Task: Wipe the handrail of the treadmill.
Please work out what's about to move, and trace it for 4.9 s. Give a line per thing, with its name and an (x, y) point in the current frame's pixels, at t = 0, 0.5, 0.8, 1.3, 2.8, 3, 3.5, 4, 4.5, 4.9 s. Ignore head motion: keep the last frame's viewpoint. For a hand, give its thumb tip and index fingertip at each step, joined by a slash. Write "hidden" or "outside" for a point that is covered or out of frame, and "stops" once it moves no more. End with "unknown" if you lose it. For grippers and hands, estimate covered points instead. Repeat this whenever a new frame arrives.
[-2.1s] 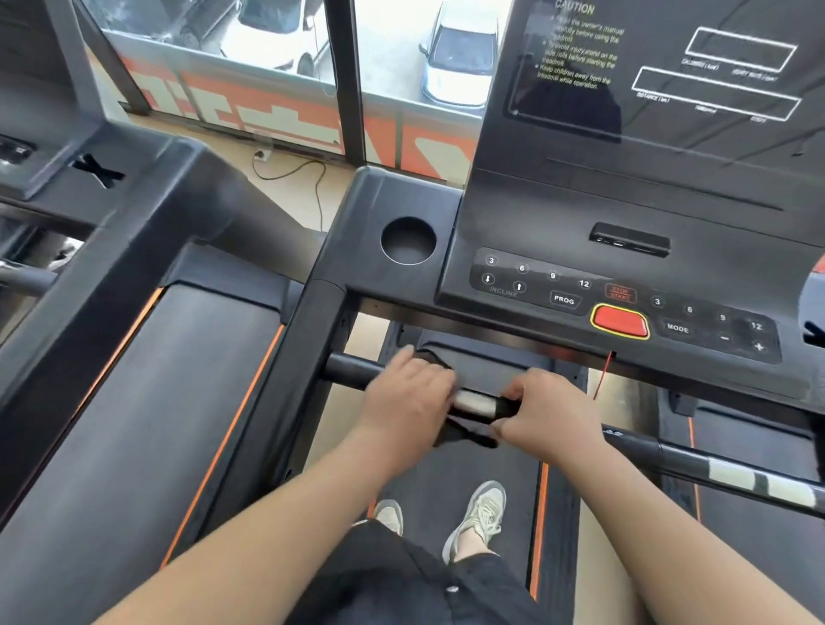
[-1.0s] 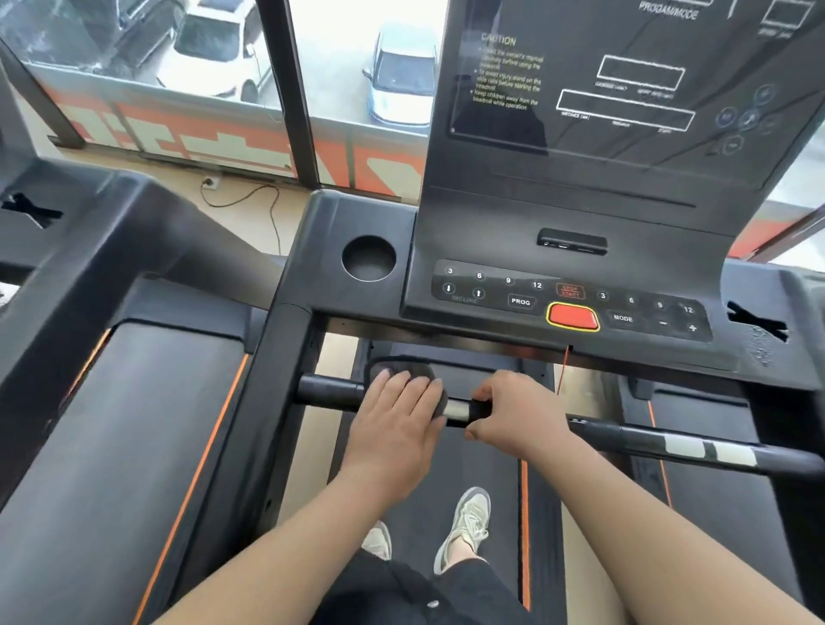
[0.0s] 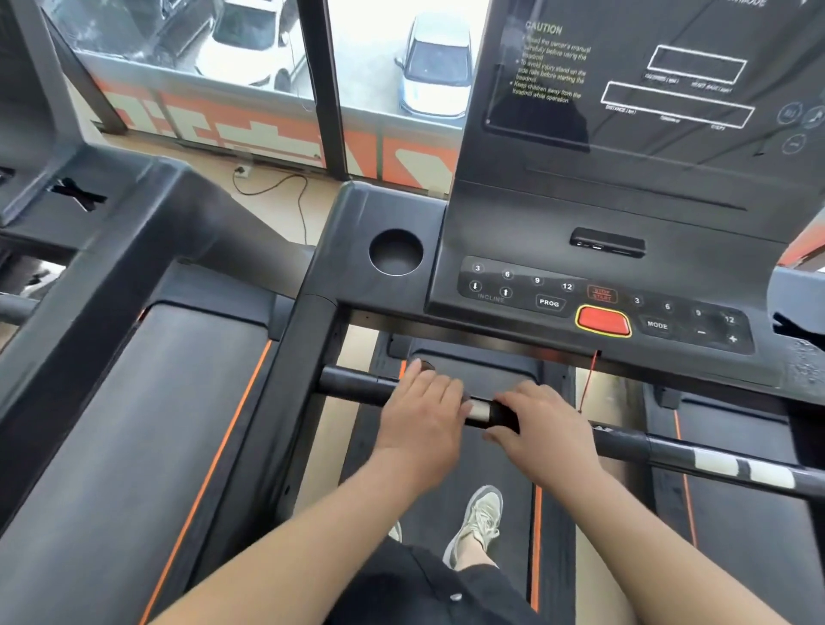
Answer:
maroon and dark gray cleaning cloth: (425, 387) (517, 406) (448, 392) (447, 396) (515, 471) (511, 446) (444, 388) (410, 400) (403, 400) (432, 405)
left hand: (456, 396)/(448, 397) (532, 429)/(525, 405) (488, 386)/(469, 404) (483, 396)/(475, 406) (535, 451)/(520, 430) (550, 448)/(563, 425) (380, 355)/(370, 352) (425, 377)/(389, 395) (420, 367)/(388, 390) (455, 373)/(435, 394)
right hand: (483, 430)/(491, 405) (561, 454)/(577, 406) (565, 453)/(581, 434) (560, 445)/(579, 435) (584, 396)/(573, 384) (527, 399)/(512, 409) (524, 330)/(505, 340) (480, 393)/(479, 384) (492, 423)/(491, 380) (568, 457)/(578, 396)

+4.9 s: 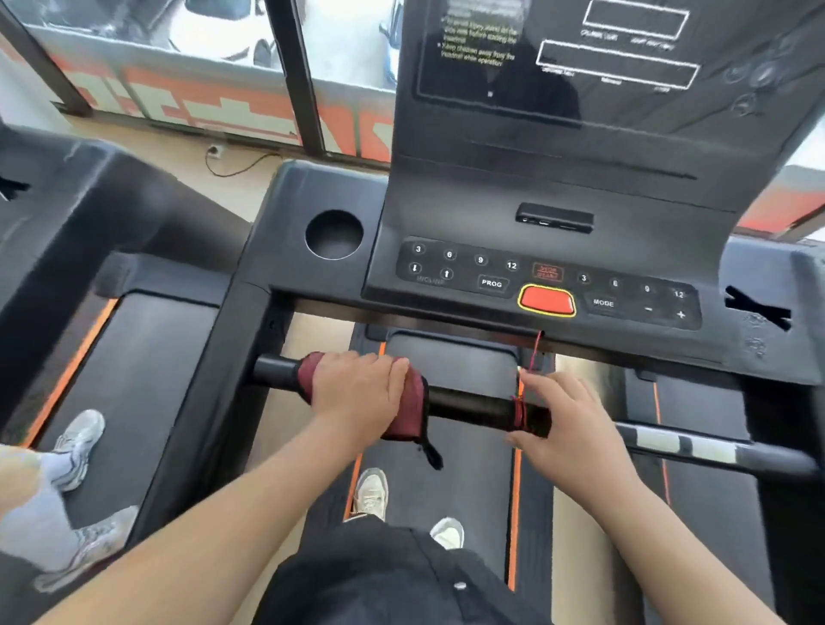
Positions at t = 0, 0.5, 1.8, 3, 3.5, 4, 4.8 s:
maroon and dark gray cleaning cloth: (374, 392) (429, 399) (413, 393) (457, 401) (587, 368) (578, 422) (574, 418)
left hand: (396, 360)/(378, 380) (460, 387)/(454, 401) (443, 376)/(410, 396) (529, 394)/(481, 406) (593, 372)/(595, 395) (654, 433)/(600, 418) (616, 436)/(598, 427)
right hand: (508, 440)/(521, 378) (554, 439)/(560, 414) (553, 437)/(564, 410) (549, 436)/(560, 403) (623, 450)/(636, 426) (650, 446)/(634, 419) (676, 463)/(691, 441)

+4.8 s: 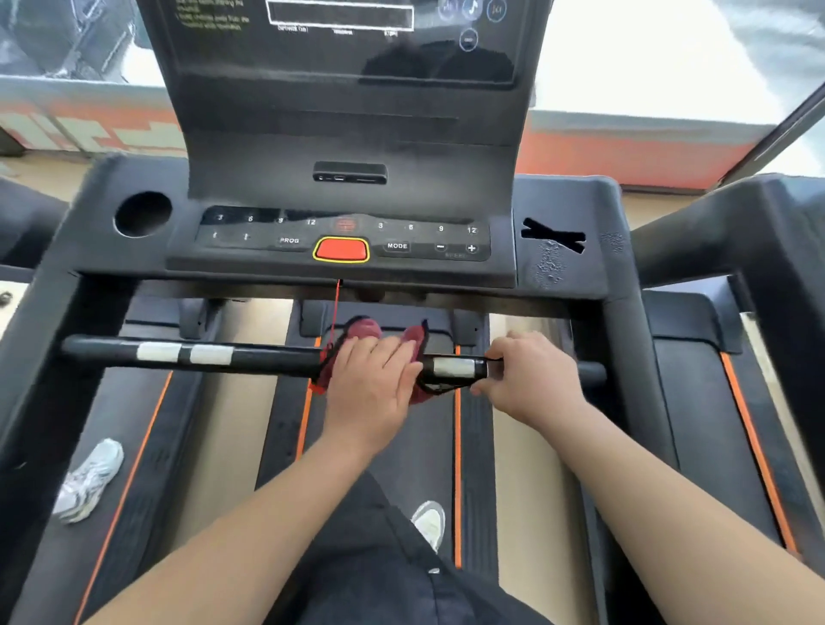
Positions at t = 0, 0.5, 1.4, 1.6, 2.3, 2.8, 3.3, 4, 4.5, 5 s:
maroon and dark gray cleaning cloth: (376, 357) (389, 367) (403, 369) (386, 369) (393, 349) (398, 361) (399, 358) (406, 360) (482, 364) (530, 373)
left hand: (411, 367)/(408, 364) (431, 337)/(416, 358) (425, 325)/(401, 345) (417, 362)/(404, 366) (424, 382)/(416, 356) (433, 363)/(415, 357) (421, 372)/(413, 352) (450, 372)/(446, 356) (533, 384)/(519, 358) (595, 378)/(581, 351)
right hand: (470, 385)/(489, 364) (474, 383)/(490, 363) (470, 383)/(491, 365) (471, 387)/(488, 360) (526, 388)/(535, 365) (526, 385)/(534, 358) (519, 389)/(531, 359) (475, 388)/(488, 347) (622, 350)/(652, 329) (625, 355)/(648, 367)

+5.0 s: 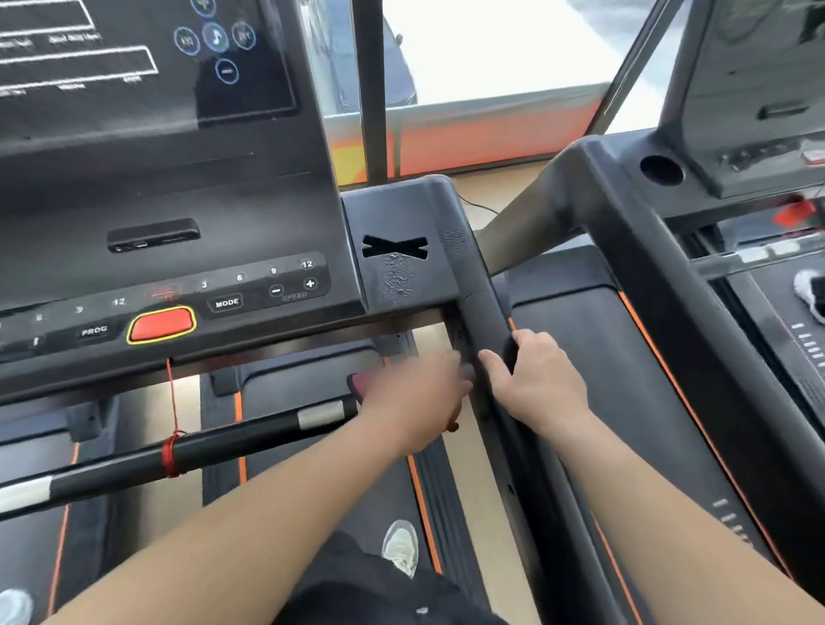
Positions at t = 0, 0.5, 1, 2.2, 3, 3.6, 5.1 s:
maroon and dark gray cleaning cloth: (406, 393) (404, 385) (418, 387) (442, 397) (443, 390) (424, 379) (420, 382)
left hand: (465, 381)/(452, 355) (445, 402)/(436, 381) (476, 379)/(453, 359) (467, 348)/(457, 366) (451, 349)/(443, 368) (452, 378)/(445, 367) (457, 370)/(457, 358)
right hand: (483, 352)/(511, 355) (485, 351)/(512, 354) (486, 350)/(513, 345) (485, 350)/(513, 342) (487, 349)/(512, 341) (489, 352)/(511, 343) (504, 365)/(514, 364)

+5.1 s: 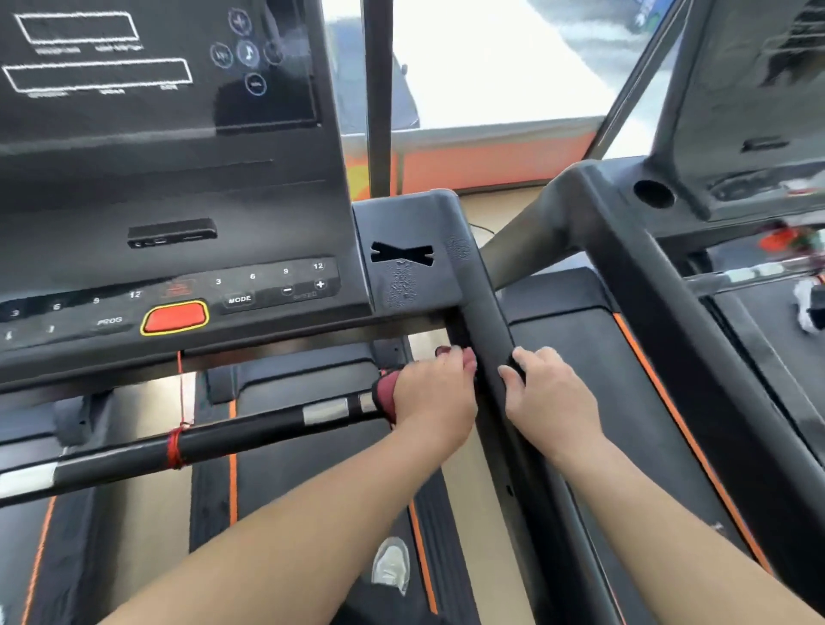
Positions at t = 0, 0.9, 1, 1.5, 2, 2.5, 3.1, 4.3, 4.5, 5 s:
maroon and dark gray cleaning cloth: (423, 383) (413, 313) (389, 261) (416, 259) (421, 240) (410, 219) (421, 229) (410, 238) (413, 219) (420, 224)
left hand: (460, 371)/(459, 361) (395, 289)/(425, 301) (388, 247)/(408, 238) (458, 270)/(443, 231) (446, 249)/(443, 214) (438, 227)/(423, 195) (455, 257)/(441, 219) (447, 250)/(441, 211) (434, 207)/(423, 180) (459, 235)/(448, 201)
right hand: (506, 366)/(514, 367) (497, 315)/(496, 311) (488, 283)/(485, 275) (468, 293)/(488, 284) (467, 290)/(488, 274) (474, 294)/(489, 279) (467, 291)/(486, 277) (468, 290)/(488, 277) (468, 290)/(488, 276) (466, 289)/(505, 265)

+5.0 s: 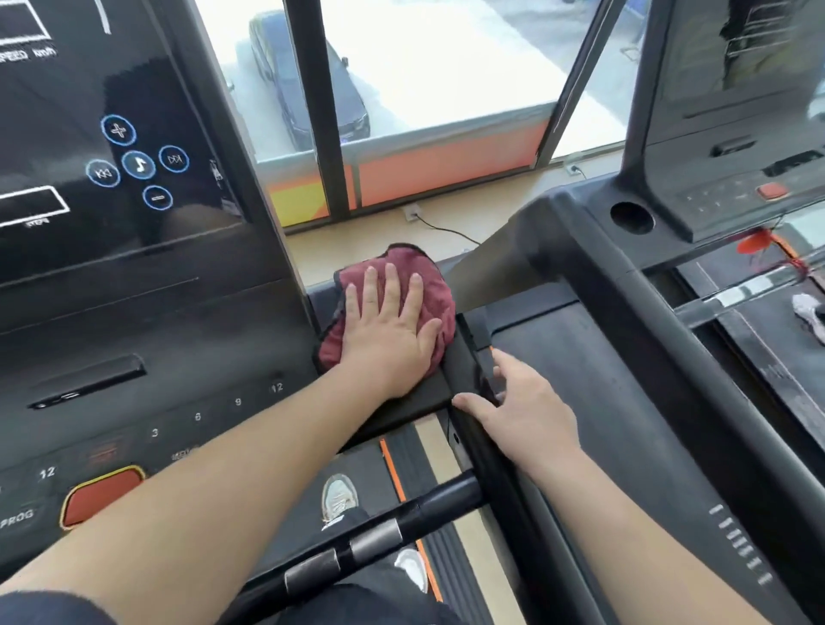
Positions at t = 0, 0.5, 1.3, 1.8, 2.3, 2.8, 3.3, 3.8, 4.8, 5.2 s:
maroon and dark gray cleaning cloth: (389, 309) (453, 380) (494, 446) (432, 349) (388, 320) (403, 316) (480, 419) (506, 444) outside outside
left hand: (436, 319)/(418, 275) (493, 408)/(494, 372) (518, 462)/(524, 449) (450, 369)/(449, 321) (412, 339)/(381, 291) (464, 329)/(432, 276) (502, 448)/(516, 416) (556, 476)/(535, 463) outside outside
right hand: (455, 392)/(492, 347) (497, 541)/(524, 475) (519, 563)/(548, 515) (476, 448)/(506, 416) (461, 432)/(493, 402) (461, 430)/(493, 398) (543, 621)/(579, 557) outside outside outside

